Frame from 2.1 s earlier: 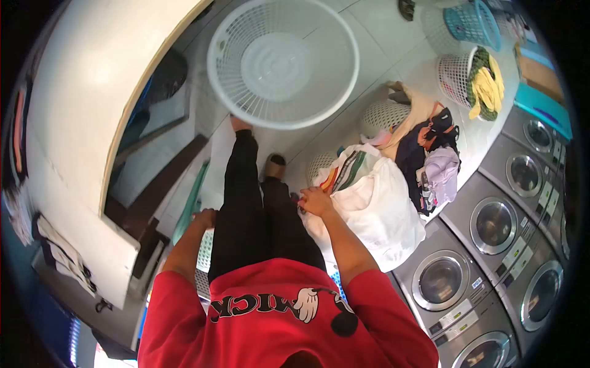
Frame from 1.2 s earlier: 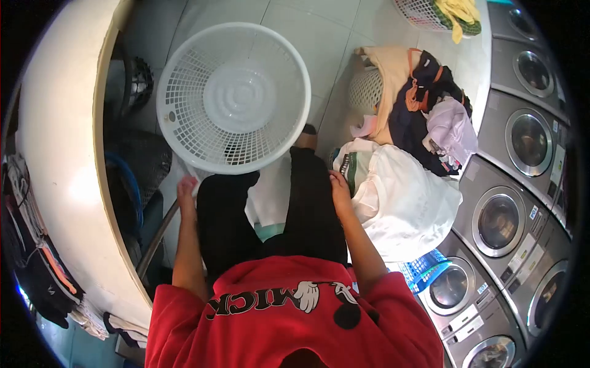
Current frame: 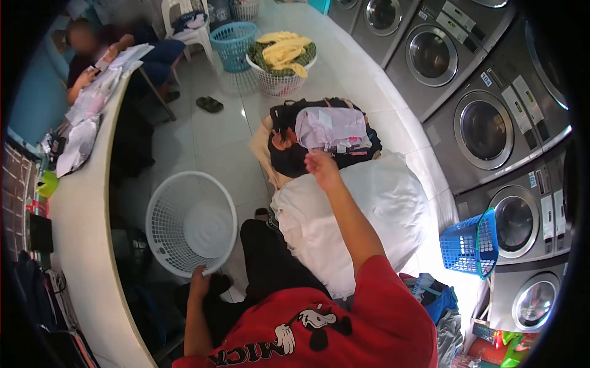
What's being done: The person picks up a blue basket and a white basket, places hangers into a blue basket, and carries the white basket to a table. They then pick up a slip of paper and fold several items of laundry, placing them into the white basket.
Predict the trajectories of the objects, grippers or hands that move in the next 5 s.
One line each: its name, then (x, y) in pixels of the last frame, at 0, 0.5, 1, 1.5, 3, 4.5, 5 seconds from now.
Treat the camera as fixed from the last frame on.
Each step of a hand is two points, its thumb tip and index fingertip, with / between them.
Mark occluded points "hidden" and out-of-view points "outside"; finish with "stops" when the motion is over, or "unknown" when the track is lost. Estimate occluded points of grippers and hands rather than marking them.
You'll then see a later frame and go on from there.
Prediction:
small white paper slip: hidden hidden hidden (331, 102) (176, 263) stops
left hand: (208, 276)/(203, 267) (198, 285)/(194, 275) (201, 285)/(197, 277) (204, 275)/(201, 268) (170, 273)/(172, 274) (202, 302)/(184, 297) (207, 305)/(191, 299)
right hand: (315, 154)/(312, 151) (320, 125)/(330, 115) (327, 121)/(335, 118) (335, 108)/(335, 109) (178, 262)/(178, 261) (243, 236)/(241, 225) (240, 248)/(234, 235)

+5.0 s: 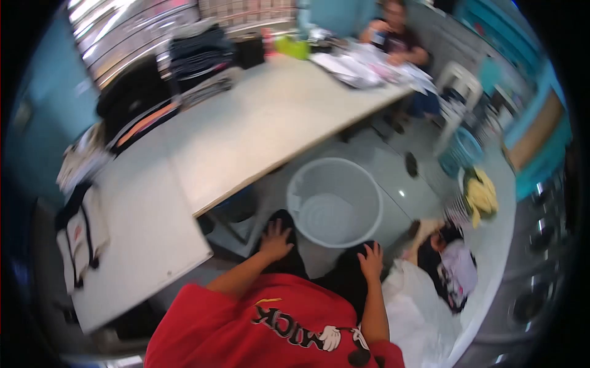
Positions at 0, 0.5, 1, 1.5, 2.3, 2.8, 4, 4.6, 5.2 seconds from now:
basket heaped with white laundry: (417, 317) (417, 317) (418, 318) (417, 324) (415, 342) (422, 334) (429, 332) stops
basket heaped with dark clothes: (441, 259) (441, 259) (441, 259) (441, 259) (441, 259) (432, 270) (420, 269) (413, 274) (399, 258)
left hand: (292, 246)/(289, 228) (287, 234)/(287, 221) (375, 246)/(381, 237) (398, 292)/(402, 275) (406, 316)/(404, 301) (425, 251)/(418, 243) (422, 239)/(425, 229) (400, 243)/(398, 232) (391, 266)/(375, 261)
right hand: (359, 255)/(366, 245) (432, 261)/(432, 258) (402, 272)/(404, 274) (413, 279)/(413, 279) (420, 310)/(420, 309) (413, 311)/(418, 307) (406, 292)/(408, 293) (396, 280)/(391, 281) (406, 292)/(406, 293)

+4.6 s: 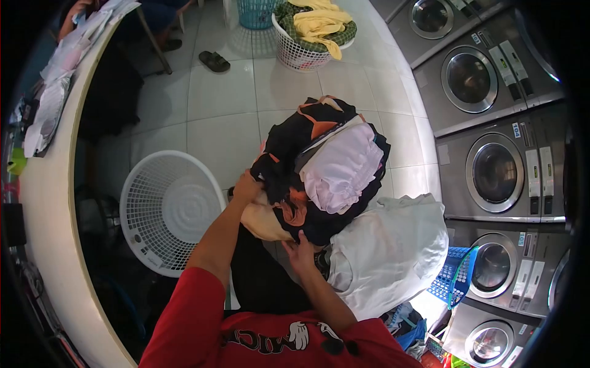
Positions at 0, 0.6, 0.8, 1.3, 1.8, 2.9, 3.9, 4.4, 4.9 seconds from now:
basket heaped with dark clothes: (315, 173) (284, 172) (282, 177) (285, 181) stops
folded stack of lavender-topped garments: (340, 166) (340, 166) (340, 166) (290, 156) (293, 155) (291, 147) (312, 144) (247, 165) (169, 220)
left hand: (263, 185)/(250, 173) (279, 228)/(261, 231) (291, 239)/(283, 240) (254, 178)/(251, 169) (259, 169)/(257, 166) (283, 160)/(263, 158) (292, 145)/(293, 137) (197, 181)/(221, 171) (143, 244)/(153, 232)
right hand: (301, 231)/(298, 229) (325, 218)/(326, 213) (329, 214)/(333, 210) (289, 155)/(291, 134) (287, 158)/(289, 139) (293, 154)/(291, 137) (312, 145)/(310, 130) (215, 183)/(205, 152) (135, 250)/(125, 231)

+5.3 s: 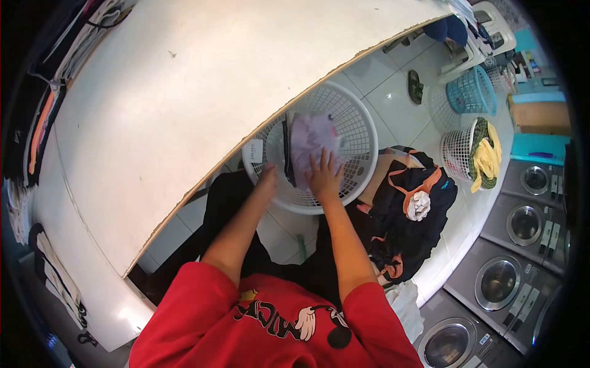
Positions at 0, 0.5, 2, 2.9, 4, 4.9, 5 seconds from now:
white floral underwear: (419, 205) (419, 205) (285, 216) (336, 233) (319, 252) (335, 253) (334, 253)
left hand: (277, 164)/(276, 163) (260, 179)/(262, 170) (226, 247)/(216, 233) (299, 262)/(311, 261) (297, 269)/(302, 262) (334, 283)/(350, 280) (331, 273)/(345, 269)
right hand: (305, 172)/(313, 156) (346, 227)/(345, 219) (349, 263)/(353, 260) (390, 282)/(387, 279) (350, 285)/(354, 283) (359, 296)/(364, 288) (362, 305)/(369, 295)

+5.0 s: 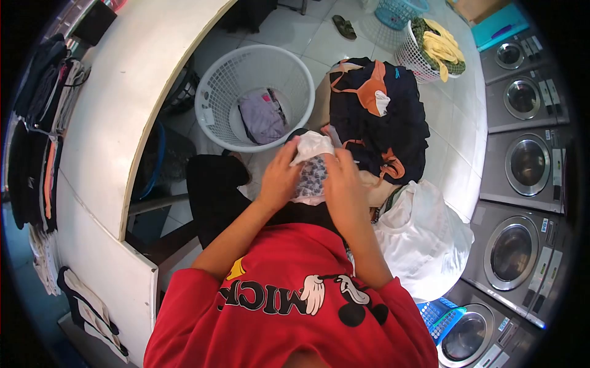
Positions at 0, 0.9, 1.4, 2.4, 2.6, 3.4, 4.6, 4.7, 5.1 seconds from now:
white floral underwear: (312, 170) (344, 180) (325, 115) (329, 98) (326, 89) (311, 186) (315, 177) (317, 171) (306, 172)
left hand: (296, 172)/(305, 159) (329, 202)/(353, 171) (227, 102)/(238, 91) (252, 70)/(252, 62) (251, 82)/(250, 75) (256, 211)/(261, 207) (275, 176)/(277, 167) (299, 175)/(308, 168) (303, 143)/(308, 130)
right hand: (332, 177)/(329, 159) (344, 129)/(330, 130) (418, 132)/(414, 122) (408, 100)/(406, 97) (405, 108)/(403, 103) (359, 221)/(356, 213) (351, 183)/(351, 178) (335, 189)/(334, 177) (324, 200)/(319, 186)

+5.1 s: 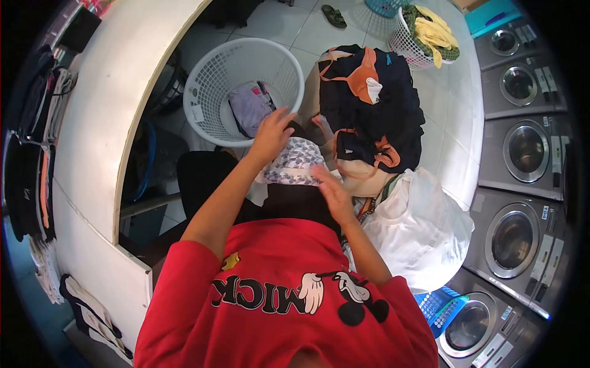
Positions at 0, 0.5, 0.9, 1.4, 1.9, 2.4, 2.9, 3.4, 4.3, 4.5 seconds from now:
white floral underwear: (295, 164) (302, 161) (296, 162) (298, 158) (302, 161) (300, 159) (310, 186) (300, 180) (303, 181) (298, 180)
left hand: (291, 134)/(296, 120) (307, 186)/(314, 169) (318, 211)/(328, 185) (317, 207)/(329, 183) (297, 159)/(295, 135) (280, 184)/(291, 170) (270, 176)/(279, 167) (255, 171)/(259, 159) (282, 153)/(287, 140) (281, 161)/(287, 147)
right hand: (316, 193)/(310, 178) (324, 145)/(323, 138) (293, 133)/(301, 131) (301, 115)/(308, 118) (314, 155)/(315, 145) (325, 186)/(319, 171) (354, 175)/(347, 162) (347, 186)/(339, 176) (310, 167)/(312, 158) (305, 162)/(303, 153)

